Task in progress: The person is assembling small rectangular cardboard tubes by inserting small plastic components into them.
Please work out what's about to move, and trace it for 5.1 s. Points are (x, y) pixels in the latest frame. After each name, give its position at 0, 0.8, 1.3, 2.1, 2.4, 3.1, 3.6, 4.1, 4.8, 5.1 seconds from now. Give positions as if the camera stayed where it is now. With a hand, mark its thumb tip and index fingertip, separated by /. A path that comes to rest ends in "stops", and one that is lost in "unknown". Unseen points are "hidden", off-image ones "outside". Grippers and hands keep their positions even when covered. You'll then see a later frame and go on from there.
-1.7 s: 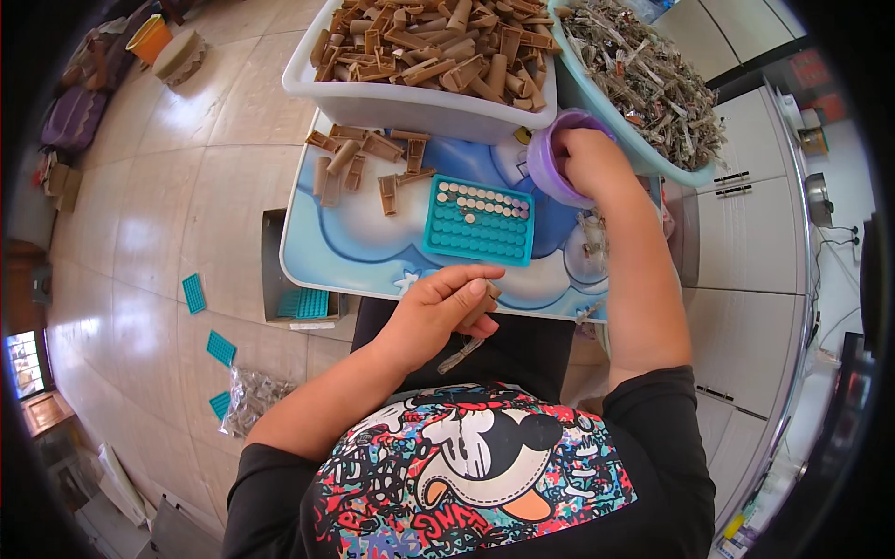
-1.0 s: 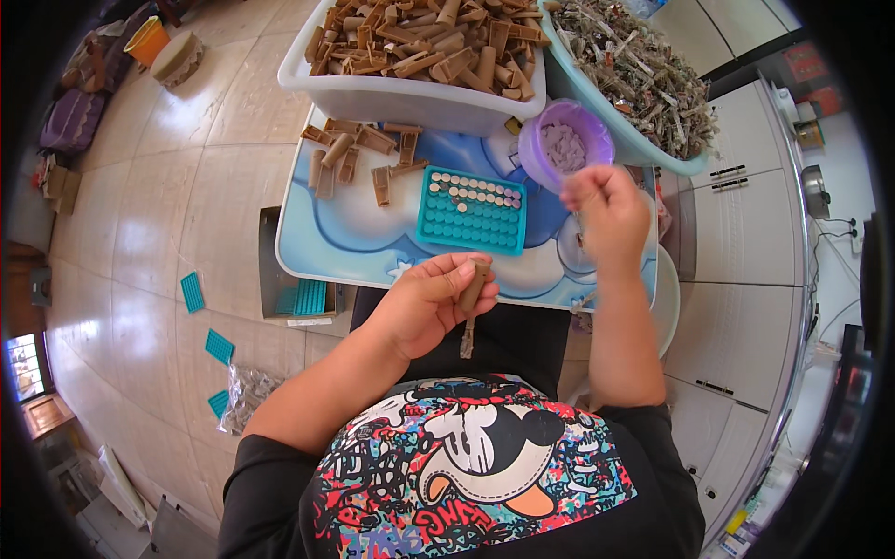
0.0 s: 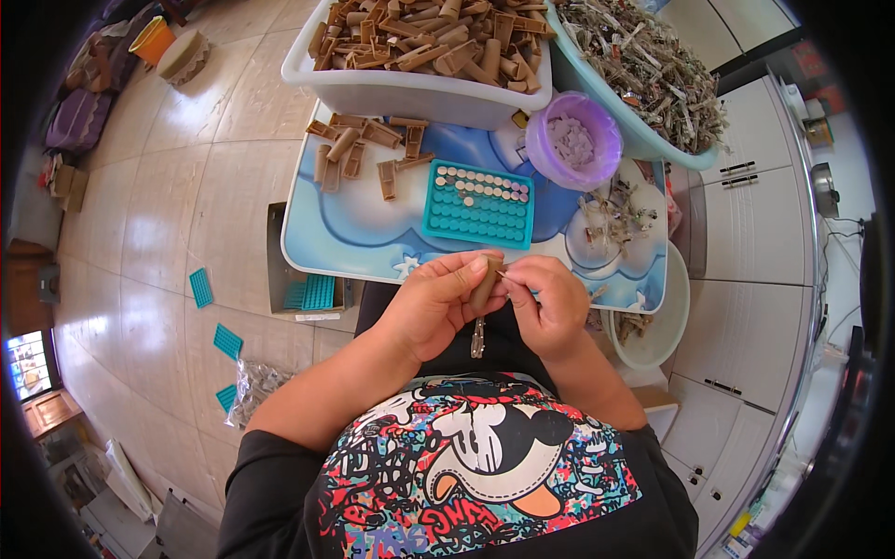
brown tube shell with attached strip: (485, 284) (518, 311) (691, 306) hidden hidden hidden hidden hidden hidden hidden
brown open tube shell: (387, 180) (387, 180) hidden hidden hidden hidden hidden hidden hidden (451, 280)
small circuit board with wrapped wire strip: (591, 299) (591, 299) (591, 299) (529, 275) (505, 267) (501, 281) stops
left hand: (475, 253)/(500, 259) (502, 270)/(501, 289) (391, 175)/(374, 151) (507, 259)/(512, 258) (503, 266)/(510, 271) (493, 278)/(503, 289) (489, 273)/(487, 288) (487, 267)/(484, 287) (485, 271)/(489, 286) (446, 230)/(480, 250)
right hand: (507, 281)/(515, 272) (542, 317)/(523, 286) (706, 302)/(705, 305) (565, 274)/(573, 279) (514, 303)/(526, 303) (517, 282)/(521, 269) (521, 283)/(521, 271) (517, 279)/(518, 268) stops

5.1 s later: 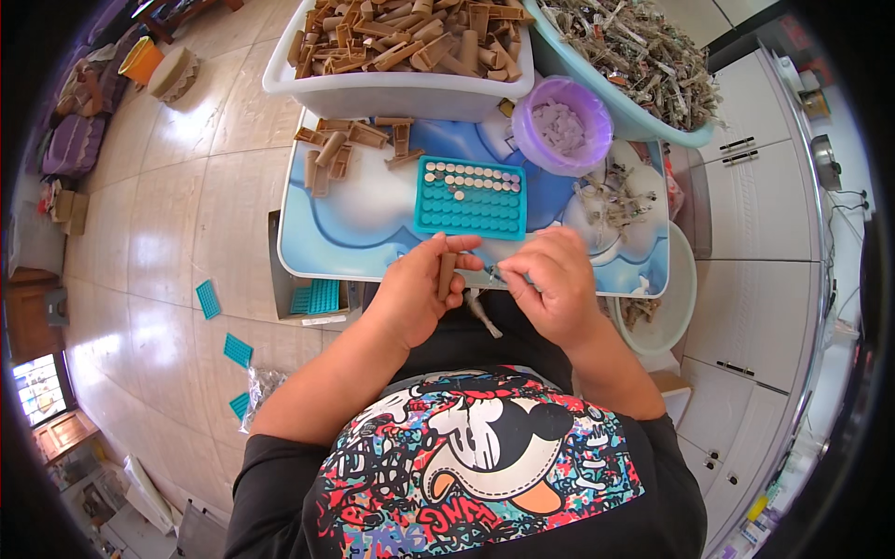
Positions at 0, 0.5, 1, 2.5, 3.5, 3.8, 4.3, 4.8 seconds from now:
brown open tube shell: (446, 275) (471, 282) (473, 287) (454, 245) (447, 252) (454, 258) (430, 239) (428, 237)
small circuit board with wrapped wire strip: (492, 274) (470, 271) (474, 281) (453, 236) (453, 246) (464, 253) (454, 242) (455, 242)
silver button battery: (459, 196) (459, 196) (459, 196) (459, 196) (459, 196) (459, 196) (458, 190) (427, 227)
left hand: (439, 226)/(476, 244) (446, 235)/(486, 246) (466, 260)/(483, 248) (444, 232)/(442, 213) (440, 238)/(446, 223) (442, 244)/(451, 225) (418, 228)/(426, 213) (418, 224)/(427, 210)
right hand: (510, 270)/(516, 265) (485, 270)/(492, 263) (490, 270)/(493, 265) (449, 295)/(478, 246) (456, 290)/(451, 267) (460, 276)/(457, 259) (470, 202)/(474, 194) (439, 232)/(445, 224)

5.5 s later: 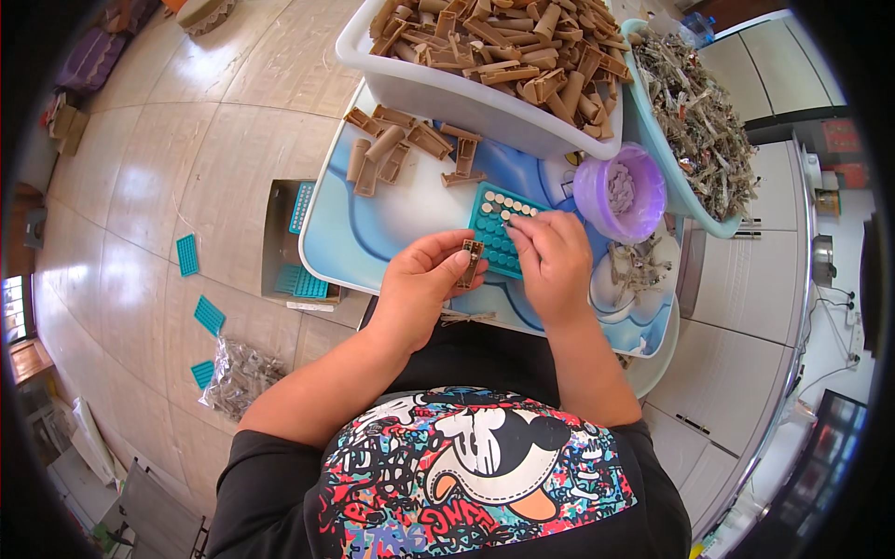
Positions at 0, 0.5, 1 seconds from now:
silver button battery: (506, 222) (474, 252) (473, 253)
right hand: (510, 238)/(514, 227) (488, 254)/(499, 251) (497, 211)/(502, 200)

